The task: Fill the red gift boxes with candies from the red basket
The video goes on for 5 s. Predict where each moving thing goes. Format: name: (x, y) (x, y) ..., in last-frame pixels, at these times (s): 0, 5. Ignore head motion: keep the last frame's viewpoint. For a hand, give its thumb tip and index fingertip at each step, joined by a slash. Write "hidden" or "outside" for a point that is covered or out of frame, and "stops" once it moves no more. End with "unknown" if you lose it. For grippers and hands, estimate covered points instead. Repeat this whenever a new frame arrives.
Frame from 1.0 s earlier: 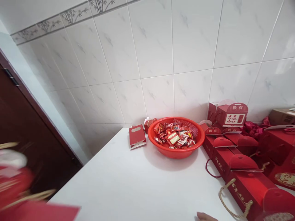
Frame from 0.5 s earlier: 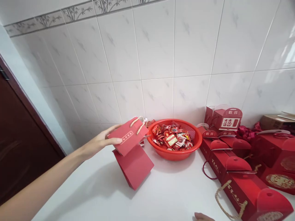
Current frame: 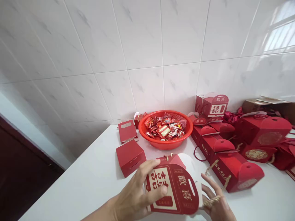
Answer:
red double-happiness gift box with rope handles: (171, 186) (177, 174)
left hand: (161, 199)/(167, 189) (171, 120)/(168, 118)
right hand: (219, 188)/(201, 176) (193, 185)/(191, 166)

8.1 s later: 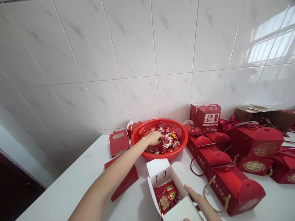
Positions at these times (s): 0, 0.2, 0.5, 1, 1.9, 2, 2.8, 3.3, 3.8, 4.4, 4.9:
red double-happiness gift box with rope handles: hidden hidden hidden (171, 200) (170, 205) (169, 205) (178, 209) (180, 212) (176, 211) outside outside
left hand: (157, 141)/(164, 140) (157, 143)/(166, 141) (160, 146)/(165, 146) (167, 142)/(167, 139) (151, 197)/(153, 161) (153, 201)/(154, 164) outside/(172, 208) outside/(183, 167) (178, 212)/(179, 187) outside/(179, 190) unknown

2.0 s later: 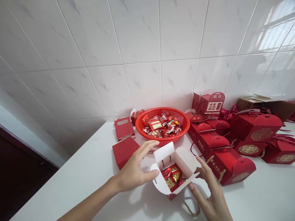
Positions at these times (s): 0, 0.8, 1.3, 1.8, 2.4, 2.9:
red double-happiness gift box with rope handles: (172, 174) (180, 177) (182, 180) (178, 179) (180, 188) outside
left hand: (159, 171)/(160, 143) (171, 192)/(176, 176) (187, 185)/(185, 147) (180, 179)/(180, 162) (183, 187)/(181, 164) unknown
right hand: (191, 178)/(196, 157) (189, 174)/(189, 165) (191, 175)/(188, 162) (196, 173)/(195, 164) (240, 211)/(225, 178) (232, 216)/(240, 198)

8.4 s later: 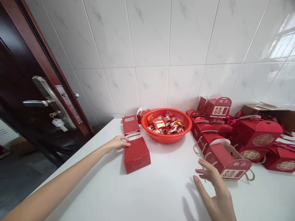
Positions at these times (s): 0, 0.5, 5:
plain red gift box with slot handle: (137, 153) (158, 169) (182, 167)
left hand: (133, 146)/(130, 142) (150, 157)/(157, 145) (161, 124)/(167, 119)
right hand: (197, 175)/(199, 161) (184, 167)/(180, 158) (193, 161)/(193, 147)

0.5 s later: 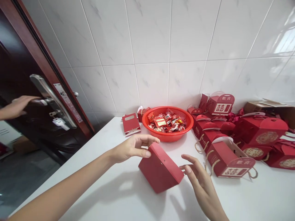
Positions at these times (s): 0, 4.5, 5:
plain red gift box with slot handle: (160, 168) (184, 165) (187, 171)
left hand: (153, 156)/(159, 144) (163, 122)/(168, 117) (161, 132)/(167, 127)
right hand: (186, 165)/(182, 157) (197, 160)/(195, 145) unknown

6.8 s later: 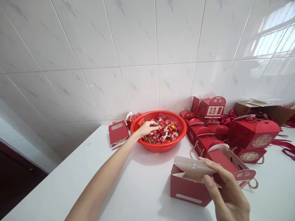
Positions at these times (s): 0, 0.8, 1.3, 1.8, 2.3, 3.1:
red and gold candy packet: hidden (158, 126) (157, 127) (155, 124) (157, 125) (176, 138)
left hand: (161, 129)/(159, 128) (159, 126)/(156, 128) (156, 126)/(154, 129) (156, 123)/(154, 126) (159, 124)/(156, 125) (172, 134)/(171, 129)
right hand: (207, 176)/(206, 165) (202, 172)/(199, 162) (202, 173)/(199, 162) (202, 174)/(198, 163) (202, 175)/(199, 163) (199, 176)/(198, 161)

